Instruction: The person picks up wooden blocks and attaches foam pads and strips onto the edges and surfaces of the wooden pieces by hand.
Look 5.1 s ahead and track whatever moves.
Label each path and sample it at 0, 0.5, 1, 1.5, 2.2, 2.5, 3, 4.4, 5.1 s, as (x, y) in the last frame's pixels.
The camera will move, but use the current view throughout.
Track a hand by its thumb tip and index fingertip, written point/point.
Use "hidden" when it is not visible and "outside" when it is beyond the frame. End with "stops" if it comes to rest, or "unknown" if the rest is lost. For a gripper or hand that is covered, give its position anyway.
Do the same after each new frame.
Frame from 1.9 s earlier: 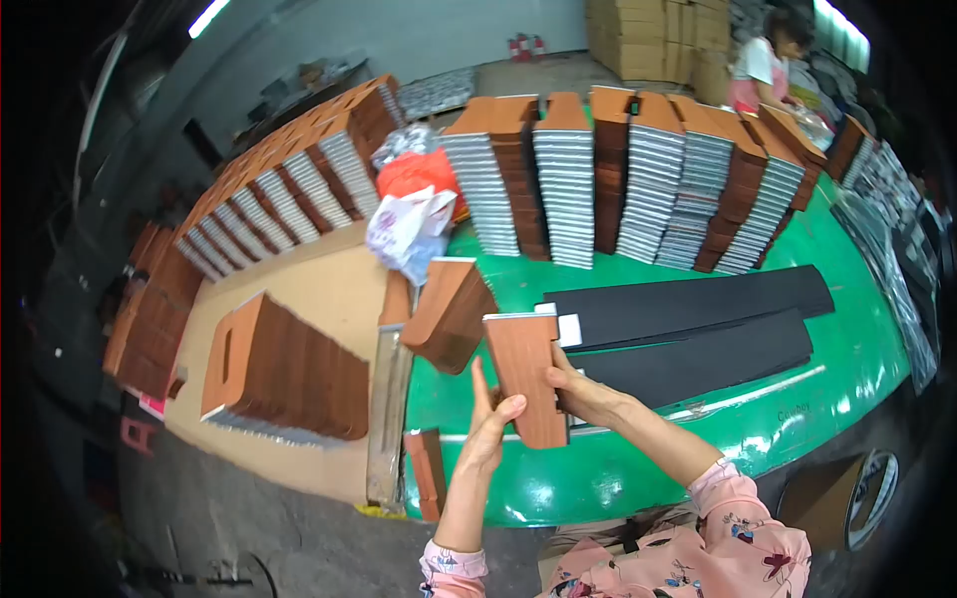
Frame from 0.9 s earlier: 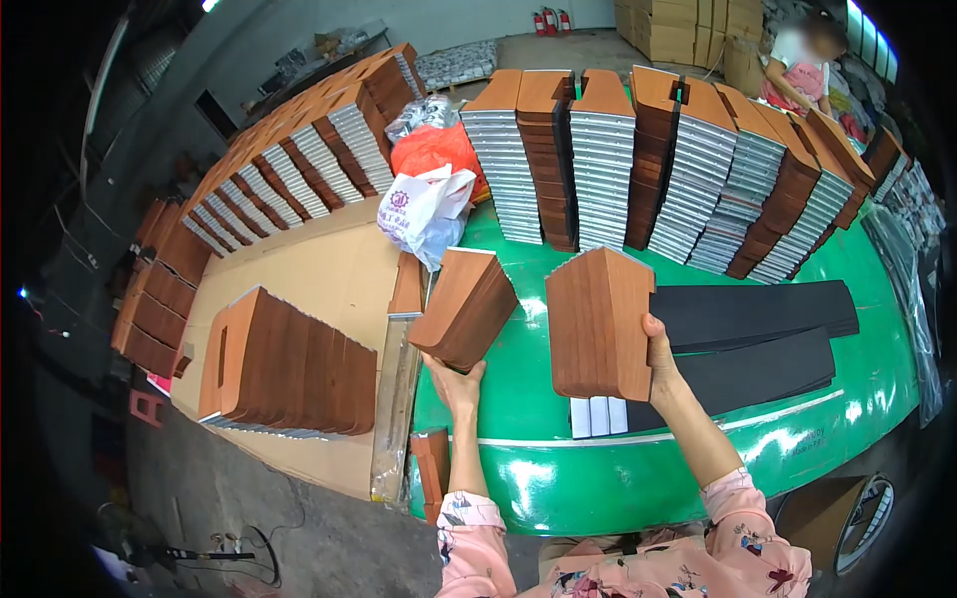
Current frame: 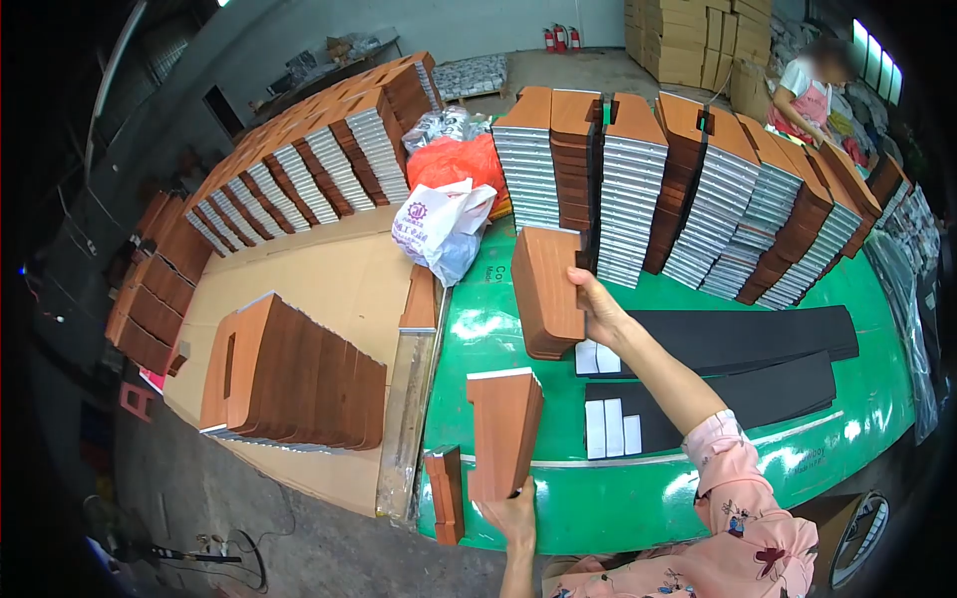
stack of notched wooden pieces with black foam edges: (549, 290) (493, 285) (485, 287) (495, 287) stops
single notched wooden piece: hidden hidden hidden hidden hidden hidden (506, 454) (691, 510) (691, 502)
left hand: (530, 477)/(495, 470) (528, 483)/(501, 475) (532, 486)/(500, 476) (532, 482)/(488, 473) (538, 532)/(493, 525) (543, 526)/(508, 519) (519, 504)/(466, 505) (663, 533)/(654, 518) (658, 513)/(655, 500)
right hand: (569, 269)/(548, 271) (495, 257)/(496, 268) (479, 268)/(506, 270) (538, 277)/(541, 276) (721, 480)/(716, 474) (715, 490)/(711, 483) (713, 488)/(708, 481) (706, 506)/(691, 489) (637, 426)/(636, 409)

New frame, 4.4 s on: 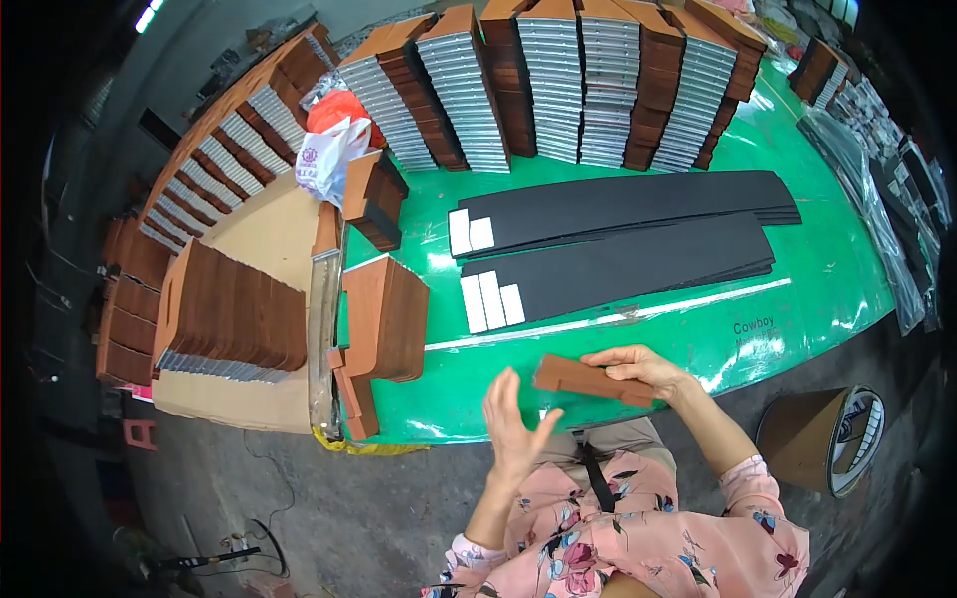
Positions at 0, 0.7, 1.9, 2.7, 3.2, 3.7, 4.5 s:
single notched wooden piece: (592, 381) (594, 370) (596, 370) (572, 378) (608, 371) (600, 372) (587, 373)
small black foam pad: hidden hidden hidden (574, 365) (551, 379) (548, 378) (560, 375)
left hand: (554, 404)/(526, 380) (554, 386)/(543, 369) (555, 383)/(544, 367) (564, 387)/(552, 367) (560, 385)/(552, 367) unknown
right hand: (606, 374)/(589, 357) (510, 292)/(506, 275) (512, 282)/(512, 278) (580, 373)/(576, 356) (568, 384)/(559, 366) (567, 385)/(558, 368) (587, 380)/(583, 356)

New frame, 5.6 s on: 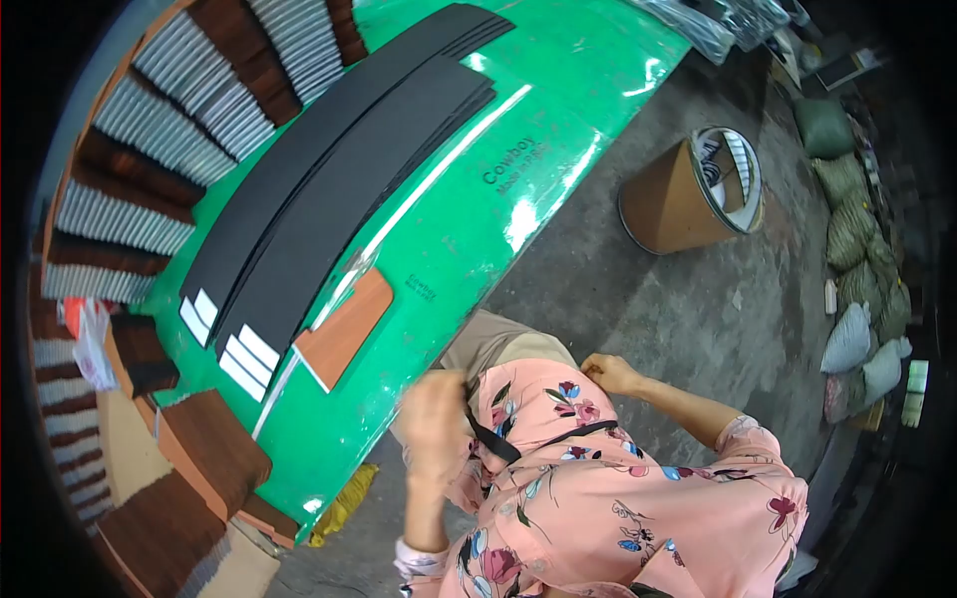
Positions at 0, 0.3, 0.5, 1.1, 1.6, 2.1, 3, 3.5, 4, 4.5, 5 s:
black glasses case: hidden hidden hidden hidden hidden hidden hidden (607, 357) (389, 333) (410, 394) (418, 405)
left hand: (450, 396)/(450, 373) (549, 400)/(549, 386) (541, 421)/(538, 414) (556, 378)/(548, 377) (577, 384)/(574, 379) (563, 392)/(568, 388) (548, 367)/(544, 359) (559, 381)/(556, 370) (465, 401)/(449, 387) (416, 421)/(366, 391) (419, 438)/(365, 403)
right hand: (587, 369)/(582, 369) (591, 413)/(585, 416) (578, 402)/(573, 400) (591, 430)/(581, 430) (566, 388)/(551, 371) (547, 384)/(541, 361) (553, 375)/(546, 356) (632, 376)/(623, 359) (414, 358)/(397, 318) (388, 394)/(390, 389) (392, 390)/(394, 388)

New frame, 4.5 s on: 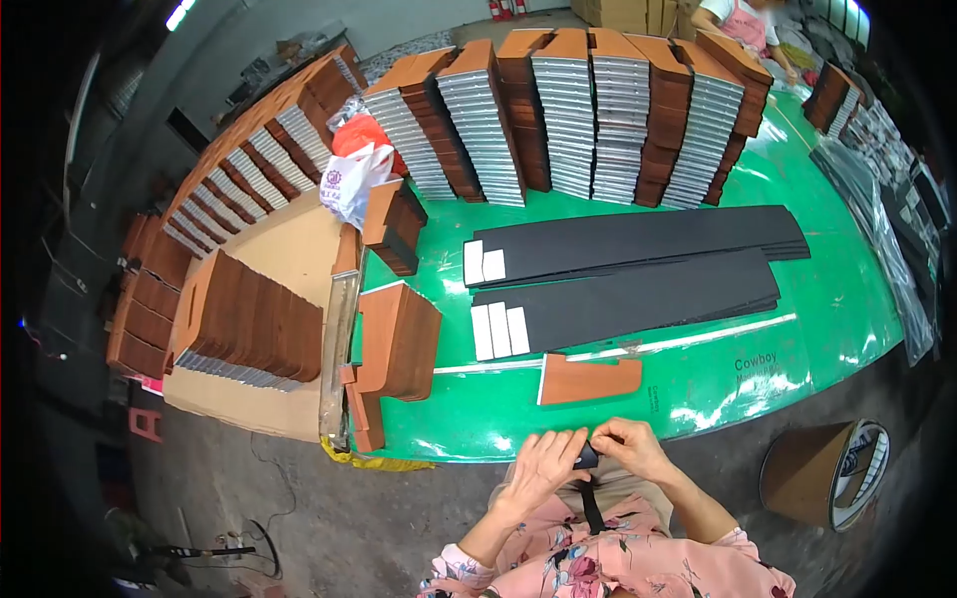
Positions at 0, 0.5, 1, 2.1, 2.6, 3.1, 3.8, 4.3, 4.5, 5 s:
black glasses case: (585, 454) (584, 465) hidden (476, 422) stops
folding eyeglasses: hidden hidden (576, 403) (550, 462) (559, 450) (571, 425) (582, 459) (584, 506) (584, 510) (570, 466)
left hand: (583, 473)/(584, 429) (572, 484)/(573, 435) (521, 434)/(504, 400) (538, 451)/(525, 426) (554, 453)/(552, 424) (546, 449)/(536, 413) (547, 439)/(549, 426) (561, 465)/(565, 454) (557, 467)/(562, 456) (527, 439)/(531, 428)
right hand: (594, 443)/(594, 441) (603, 443)/(602, 443) (602, 400)/(599, 400) (546, 464)/(542, 450) (565, 460)/(564, 445) (595, 435)/(586, 422) (570, 453)/(568, 434) (568, 466)/(565, 456) (567, 471)/(564, 462) (628, 419)/(602, 440)

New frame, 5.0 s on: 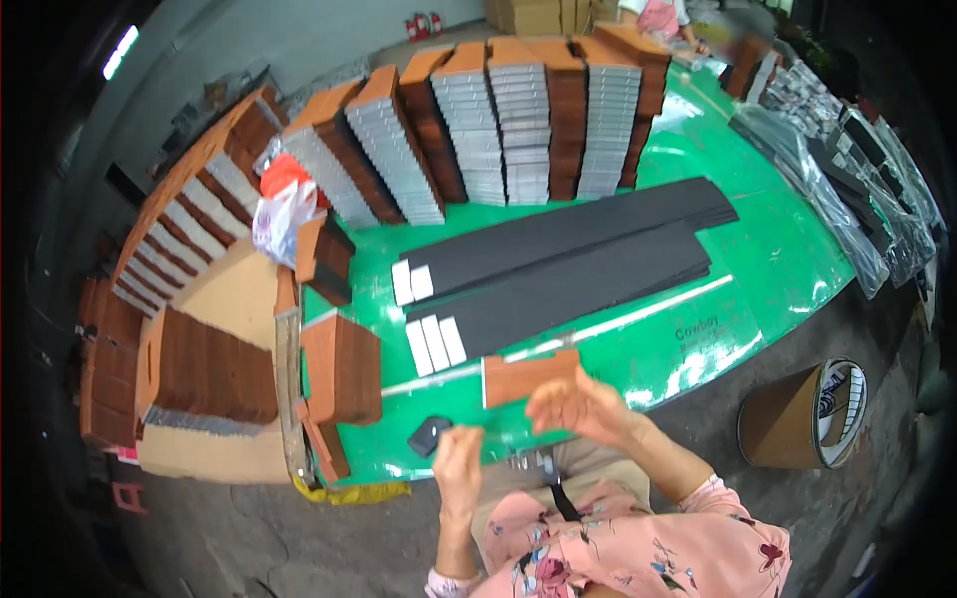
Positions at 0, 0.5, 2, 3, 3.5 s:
folding eyeglasses: (523, 459) (496, 410) (526, 405) (553, 439) (518, 425)
left hand: (476, 441)/(477, 429) (469, 431)/(464, 419) (500, 437)/(499, 422) (515, 403)/(511, 390) (460, 417)/(460, 414)
right hand: (561, 402)/(540, 426) (528, 407)/(520, 394) (563, 394)/(563, 386) (513, 404)/(497, 407) (570, 397)/(548, 381)

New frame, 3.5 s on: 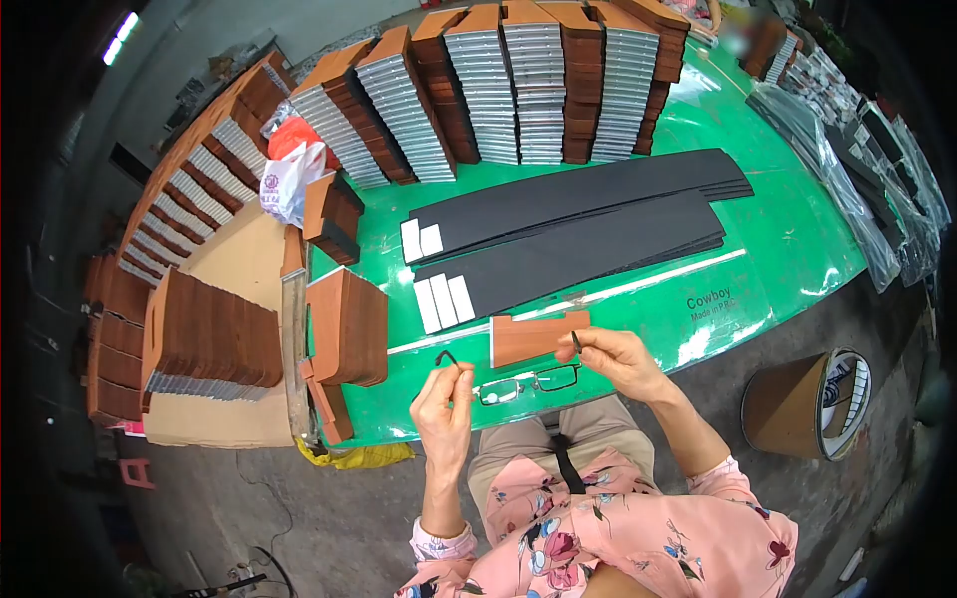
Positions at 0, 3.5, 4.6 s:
left hand: (466, 374)/(467, 371) outside (454, 407)/(457, 398)
right hand: (581, 356)/(558, 339) (811, 540)/(844, 540) (542, 354)/(534, 320)

